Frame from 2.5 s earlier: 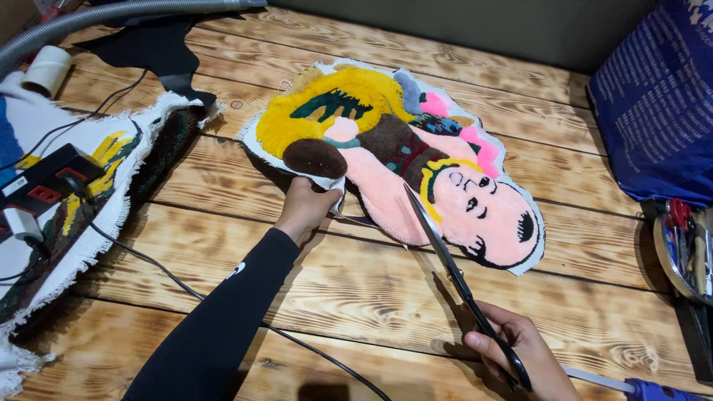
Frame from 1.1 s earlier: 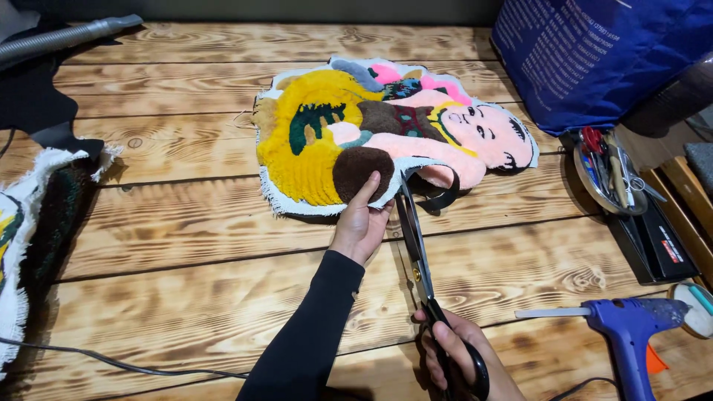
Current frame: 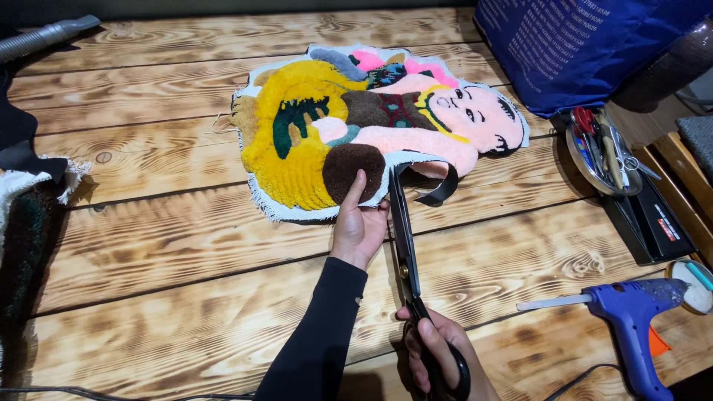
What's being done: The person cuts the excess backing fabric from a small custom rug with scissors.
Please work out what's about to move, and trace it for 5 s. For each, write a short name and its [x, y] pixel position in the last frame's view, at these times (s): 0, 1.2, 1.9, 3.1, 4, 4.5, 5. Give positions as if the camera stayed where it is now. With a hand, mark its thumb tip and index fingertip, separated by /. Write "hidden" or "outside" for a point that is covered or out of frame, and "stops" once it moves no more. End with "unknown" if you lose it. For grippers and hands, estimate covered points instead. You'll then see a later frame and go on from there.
large black scissors: [409, 278] [403, 273] [403, 266] [396, 271] [396, 266] stops
left hand: [360, 173]/[367, 169] [352, 176]/[361, 168] [354, 177]/[363, 169] [340, 180]/[353, 169] stops
right hand: [425, 321]/[398, 317] [419, 308]/[395, 312] [418, 302]/[394, 309] [415, 311]/[389, 315] [412, 301]/[388, 309] [413, 296]/[389, 307] [405, 297]/[385, 310]

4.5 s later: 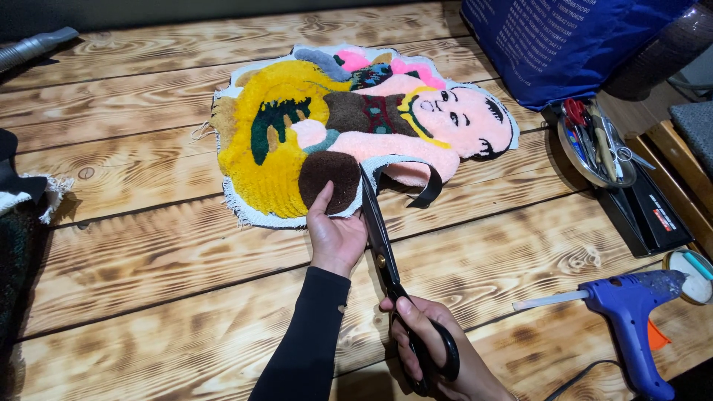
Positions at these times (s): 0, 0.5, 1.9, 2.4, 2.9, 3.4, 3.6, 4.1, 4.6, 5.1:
colorful tufted figure rug: [348, 120] [349, 120] [317, 128] [315, 134] [315, 136] [314, 135] [313, 134] [313, 135] [298, 150] [304, 170]
large black scissors: [385, 265] [382, 267] [420, 243] [390, 209] [400, 232] [388, 227] [387, 225] [387, 224] [403, 218] [387, 221]
strip of white backing fabric: hidden hidden [312, 229] [312, 229] [312, 229] [312, 229] [312, 229] [312, 229] [258, 278] outside
left hand: [329, 184]/[342, 174] [329, 185]/[341, 174] [281, 172]/[277, 172] [288, 185]/[275, 176] [283, 188]/[278, 182] [285, 188]/[278, 181] [284, 188]/[277, 180] [286, 189]/[283, 184] [242, 205]/[245, 197] outside
right hand: [402, 298]/[380, 310] [395, 300]/[376, 314] [432, 292]/[424, 285] [398, 247]/[404, 257] [409, 271]/[427, 271] [385, 263]/[405, 262] [382, 260]/[403, 260] [384, 262]/[410, 251] [418, 257]/[429, 252] [398, 253]/[408, 252]

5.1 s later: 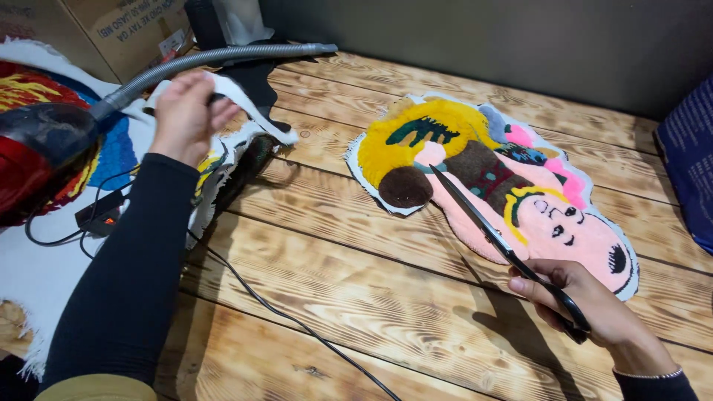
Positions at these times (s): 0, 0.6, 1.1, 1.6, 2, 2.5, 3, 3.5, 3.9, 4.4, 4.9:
colorful tufted figure rug: [474, 173] [474, 173] [464, 170] [467, 187] [472, 226] [461, 229] [452, 209] [446, 202] [444, 201] [444, 195] [441, 193]
large black scissors: [505, 250] [503, 258] [516, 182] [503, 207] [491, 251] [477, 257] [498, 234] [486, 229] [471, 225] [464, 221] [459, 222]
left hand: [208, 81]/[208, 77] [330, 163]/[330, 166] [370, 164]/[367, 169] [360, 198]/[359, 201] [355, 186]/[347, 196] [379, 197]/[370, 180] [384, 200]/[369, 168] [369, 187]/[361, 157] stops
right hand: [506, 279]/[512, 286] [494, 290]/[499, 286] [502, 226]/[528, 209] [498, 253]/[522, 238] [488, 295]/[492, 274] [484, 303]/[483, 280] [523, 285]/[515, 248] [508, 268]/[495, 242] [495, 260]/[484, 239] [499, 255]/[479, 236] [491, 256]/[471, 235]

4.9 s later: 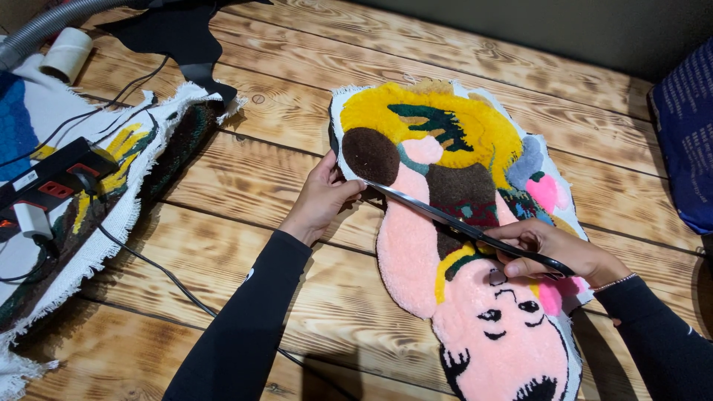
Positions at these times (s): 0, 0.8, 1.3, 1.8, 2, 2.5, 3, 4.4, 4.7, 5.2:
large black scissors: [468, 229] [467, 231] [464, 231] [460, 233] [460, 234] [461, 236] [457, 238] [465, 251] [463, 256] [458, 266]
right hand: [507, 276]/[480, 243] [498, 274]/[471, 242] [511, 277]/[485, 246] [513, 282]/[480, 260] [507, 282]/[478, 260] [514, 282]/[489, 273] [499, 291]/[477, 269] [487, 305]/[473, 270] [503, 316]/[479, 274] [495, 327]/[474, 287]

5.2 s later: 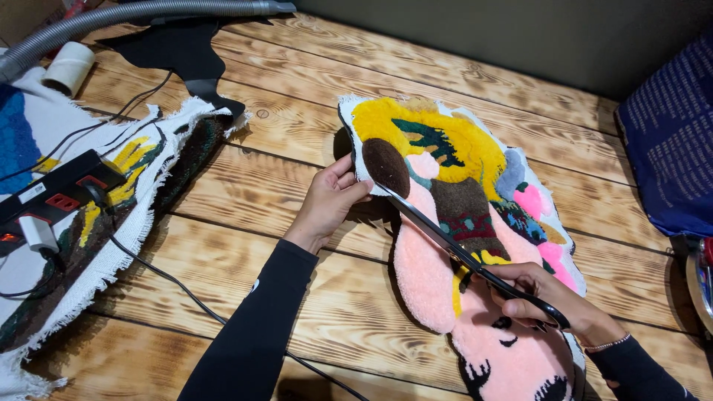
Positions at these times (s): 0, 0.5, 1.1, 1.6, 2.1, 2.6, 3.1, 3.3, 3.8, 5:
colorful tufted figure rug: [462, 218] [462, 222] [463, 226] [468, 230] [476, 231] [477, 229] [477, 229] [477, 230] [478, 230] [472, 231]
large black scissors: [466, 258] [463, 262] [461, 274] [470, 283] [481, 292] [481, 287] [480, 286] [480, 287] [478, 284] [464, 303]
left hand: [371, 182]/[370, 151] [374, 185]/[373, 149] [374, 192]/[372, 153] [385, 196]/[383, 155] [396, 198]/[389, 157] [398, 198]/[392, 156] [399, 198]/[390, 155] [398, 197]/[391, 155] [399, 197]/[391, 154] [383, 180]/[388, 164]
right hand: [504, 310]/[479, 278] [492, 323]/[472, 281] [488, 339]/[468, 304] [504, 353]/[483, 316] [497, 358]/[483, 320] [488, 349]/[479, 313] [488, 345]/[480, 316] [494, 351]/[483, 318] [493, 350]/[482, 320] [479, 377]/[471, 345]

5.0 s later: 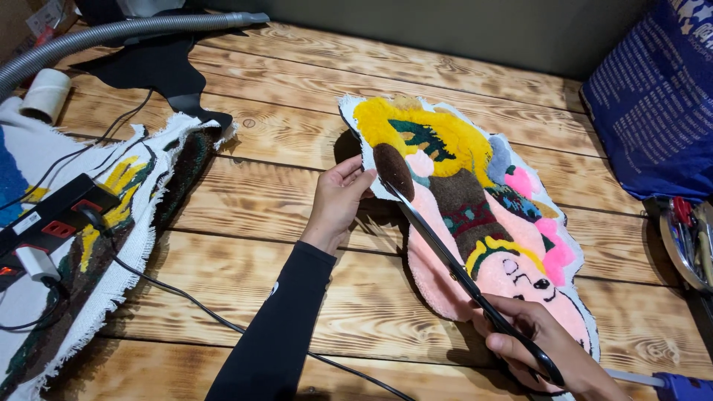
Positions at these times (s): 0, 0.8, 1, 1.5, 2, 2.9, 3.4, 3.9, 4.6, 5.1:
colorful tufted figure rug: [460, 208] [456, 212] [455, 210] [452, 211] [450, 209] [449, 208] [451, 211] [441, 215] [417, 177] [431, 181]
large black scissors: [460, 275] [439, 286] [435, 282] [432, 280] [424, 286] [421, 284] [460, 291] [474, 263] [489, 156] [468, 291]
left hand: [373, 170]/[375, 155] [378, 177]/[383, 158] [379, 176]/[383, 156] [381, 177]/[387, 156] [380, 176]/[386, 154] [377, 175]/[381, 150] [358, 181]/[366, 162] [334, 167]/[347, 174] [339, 206]/[345, 197] [365, 210]/[366, 196]
right hand: [482, 339]/[471, 314] [452, 349]/[443, 331] [442, 350]/[433, 318] [427, 341]/[428, 309] [413, 336]/[416, 311] [408, 329]/[414, 309] [467, 382]/[467, 331] [438, 322]/[482, 300] [471, 203]/[492, 191] [498, 371]/[484, 311]

